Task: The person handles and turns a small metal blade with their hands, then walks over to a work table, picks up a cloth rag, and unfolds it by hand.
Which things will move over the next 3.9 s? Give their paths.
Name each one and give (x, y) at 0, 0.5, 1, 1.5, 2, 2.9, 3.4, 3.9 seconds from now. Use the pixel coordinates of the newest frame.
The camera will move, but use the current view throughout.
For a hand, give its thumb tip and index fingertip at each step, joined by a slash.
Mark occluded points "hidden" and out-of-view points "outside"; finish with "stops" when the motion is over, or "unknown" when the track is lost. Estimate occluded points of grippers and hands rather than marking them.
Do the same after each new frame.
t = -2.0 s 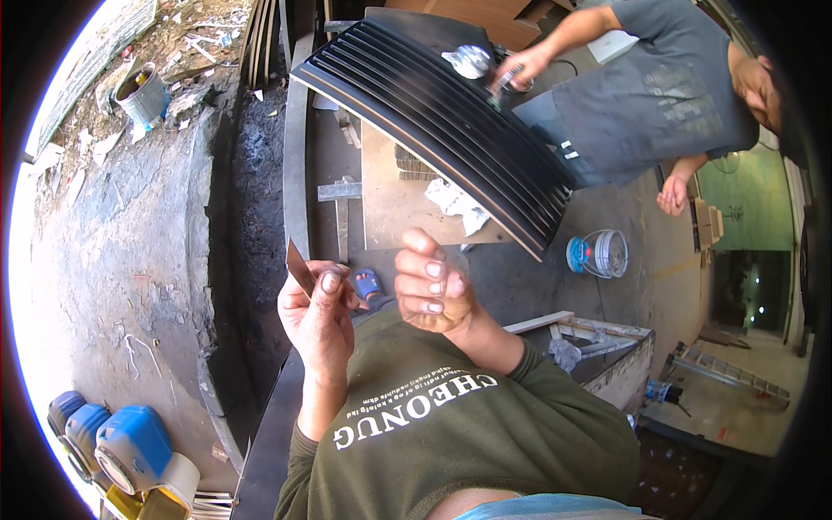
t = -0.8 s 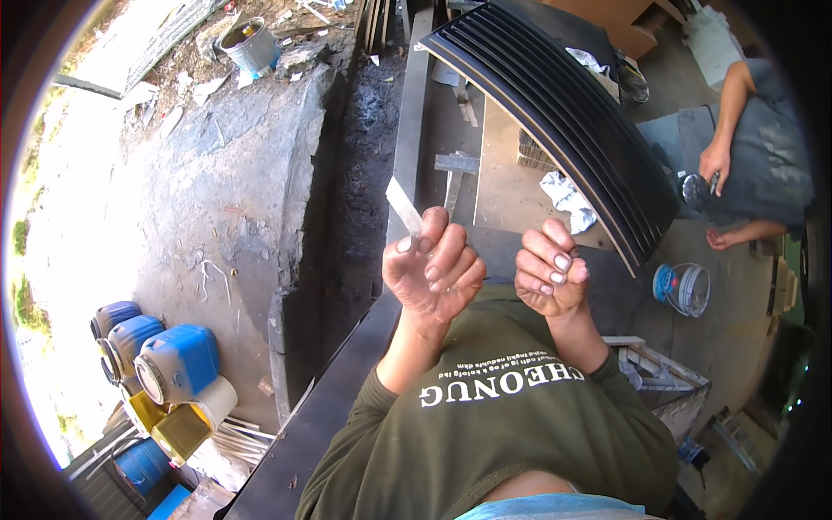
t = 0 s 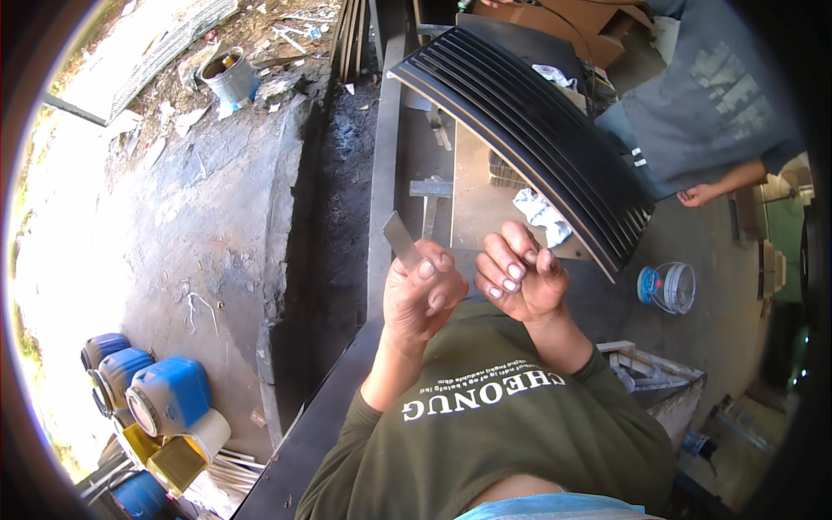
small metal blade: (400, 240) (433, 255) (443, 267) (448, 275) stops
left hand: (426, 267)/(440, 265) (466, 276)/(470, 267) (480, 282)/(468, 281) (492, 295)/(470, 294) (489, 303)/(480, 278) (490, 304)/(480, 267) (487, 307)/(480, 284) (489, 305)/(479, 293)
right hand: (554, 254)/(532, 262) (495, 279)/(492, 259) (487, 285)/(484, 272) (495, 295)/(497, 283) (501, 297)/(498, 290) stops

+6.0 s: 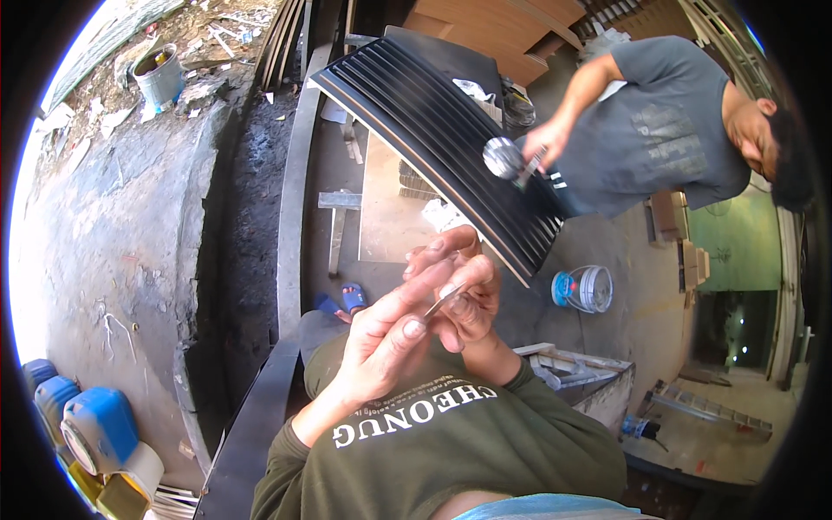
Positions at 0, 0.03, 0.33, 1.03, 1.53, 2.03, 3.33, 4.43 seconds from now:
small metal blade: (441, 303) (441, 302) (425, 288) (419, 297) (416, 290) stops
left hand: (420, 321)/(439, 263) (418, 319)/(437, 263) (407, 314)/(435, 266) (405, 320)/(428, 263) (402, 310)/(421, 253) (395, 313)/(426, 263) (394, 305)/(418, 254) (396, 302)/(425, 255)
right hand: (454, 305)/(448, 292) (454, 305)/(448, 291) (443, 295)/(436, 287) (438, 301)/(430, 287) (428, 289)/(425, 276) (438, 302)/(430, 290) (436, 290)/(430, 284) (432, 291)/(425, 282)

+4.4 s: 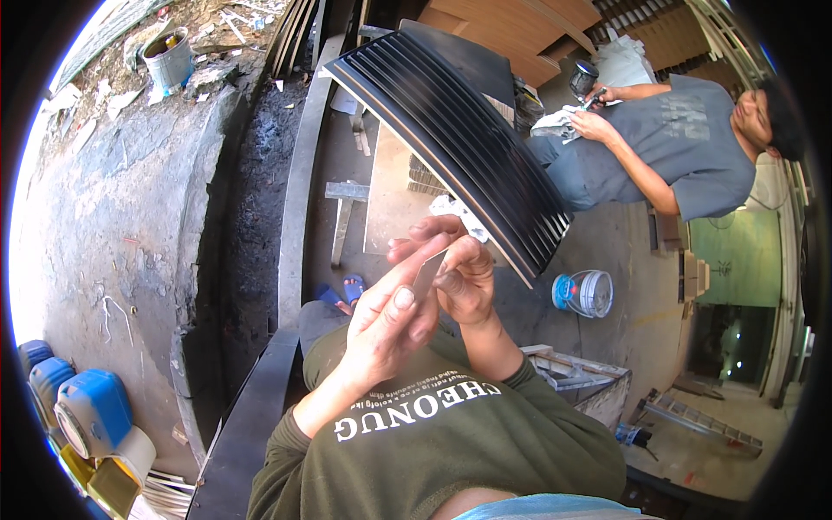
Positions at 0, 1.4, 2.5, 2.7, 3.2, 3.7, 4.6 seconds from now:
small metal blade: (428, 274) (439, 285) (448, 290) (440, 280) (453, 290) (456, 297) (454, 300)
left hand: (409, 290)/(438, 245) (437, 320)/(410, 230) (442, 313)/(443, 259) (427, 305)/(432, 259) (449, 315)/(443, 249) (452, 317)/(450, 260) (444, 319)/(453, 263)
right hand: (444, 281)/(437, 272) (463, 276)/(446, 264) (456, 272)/(409, 265) (452, 274)/(414, 272) (460, 265)/(401, 262) (457, 269)/(404, 264) (467, 280)/(440, 286)

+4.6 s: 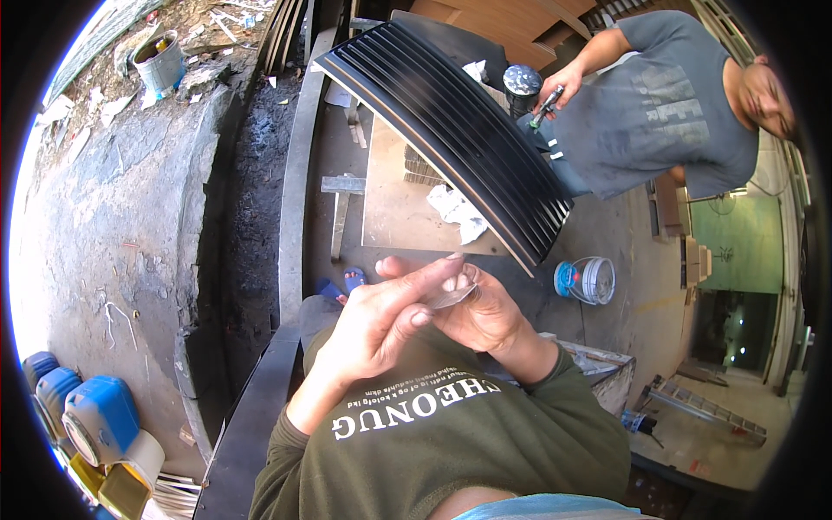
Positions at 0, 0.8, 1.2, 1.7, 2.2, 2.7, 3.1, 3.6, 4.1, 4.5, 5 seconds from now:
small metal blade: (449, 296) (447, 295) (450, 296) (442, 286) (443, 288) (433, 277) (444, 286) (448, 291) (447, 292) (398, 273) (415, 259)
left hand: (438, 317)/(447, 258) (426, 307)/(446, 265) (433, 308)/(451, 261) (418, 303)/(444, 274) (417, 305)/(443, 278) (408, 296)/(435, 266) (419, 300)/(440, 262) (421, 304)/(441, 267) (418, 303)/(442, 271) (376, 294)/(421, 245) (390, 270)/(418, 223)
right hand: (462, 275)/(434, 282) (457, 288)/(414, 275) (454, 287)/(414, 271) (453, 299)/(410, 285) (456, 304)/(418, 288) (445, 296)/(403, 280) (450, 290)/(412, 274) (449, 295)/(414, 279) (451, 299)/(406, 279) (473, 269)/(451, 272) (444, 248)/(426, 245)

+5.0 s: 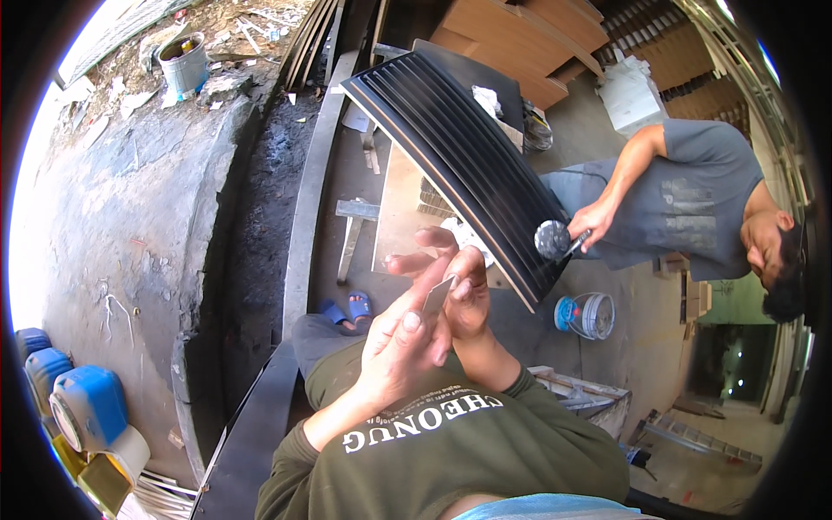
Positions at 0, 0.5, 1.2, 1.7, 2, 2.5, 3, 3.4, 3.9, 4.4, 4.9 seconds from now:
small metal blade: (437, 298) (415, 296) (414, 298) (419, 293) (414, 289) (420, 293) (414, 290) (411, 286) (413, 285) (414, 283) (407, 289)
left hand: (416, 308)/(439, 263) (388, 305)/(433, 315) (408, 318)/(410, 260) (401, 308)/(425, 268) (397, 313)/(418, 274) (407, 318)/(417, 266) (394, 305)/(424, 270) (386, 300)/(424, 278) (402, 314)/(419, 271) (407, 305)/(413, 256) (386, 308)/(425, 286)
right hand: (464, 291)/(447, 285) (451, 299)/(433, 294) (436, 294)/(420, 287) (441, 295)/(426, 288) (438, 296)/(421, 289) (439, 301)/(425, 293) (441, 292)/(426, 288) (440, 296)/(426, 294) (434, 298)/(422, 289) (424, 282)/(413, 274) (444, 301)/(426, 295)

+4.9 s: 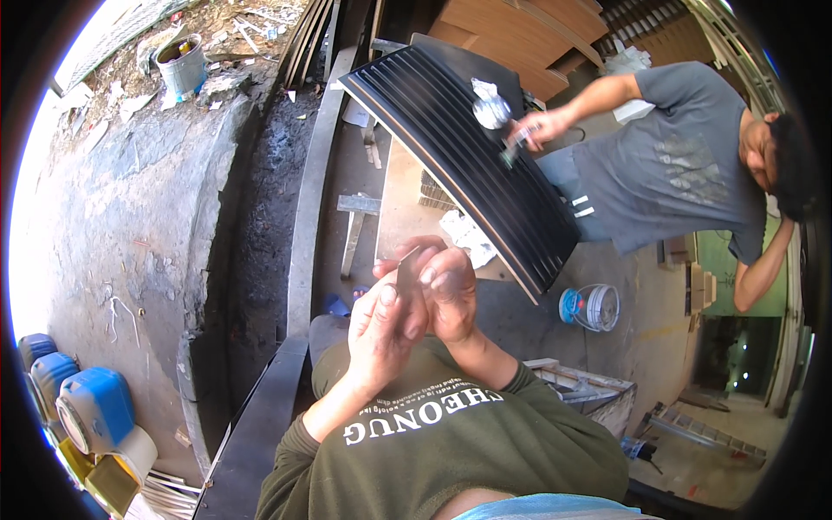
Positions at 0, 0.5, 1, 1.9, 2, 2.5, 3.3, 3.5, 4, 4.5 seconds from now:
small metal blade: (407, 270) (383, 272) (330, 234) (330, 240) (330, 244) (341, 254) (350, 246) (350, 248) (351, 246) (342, 247)
left hand: (385, 288)/(425, 268) (362, 289)/(410, 256) (350, 247)/(365, 245) (348, 253)/(361, 264) (347, 257)/(360, 272) (367, 268)/(373, 267) (365, 267)/(377, 259) (373, 266)/(379, 260) (374, 268)/(379, 264) (357, 266)/(366, 261)
right hand: (444, 281)/(426, 276) (477, 261)/(456, 274) (496, 235)/(481, 251) (543, 227)/(503, 272) (561, 245)/(506, 278) (532, 248)/(489, 287) (441, 253)/(430, 258) (441, 256)/(430, 257) (448, 270)/(434, 264) (485, 264)/(469, 280)

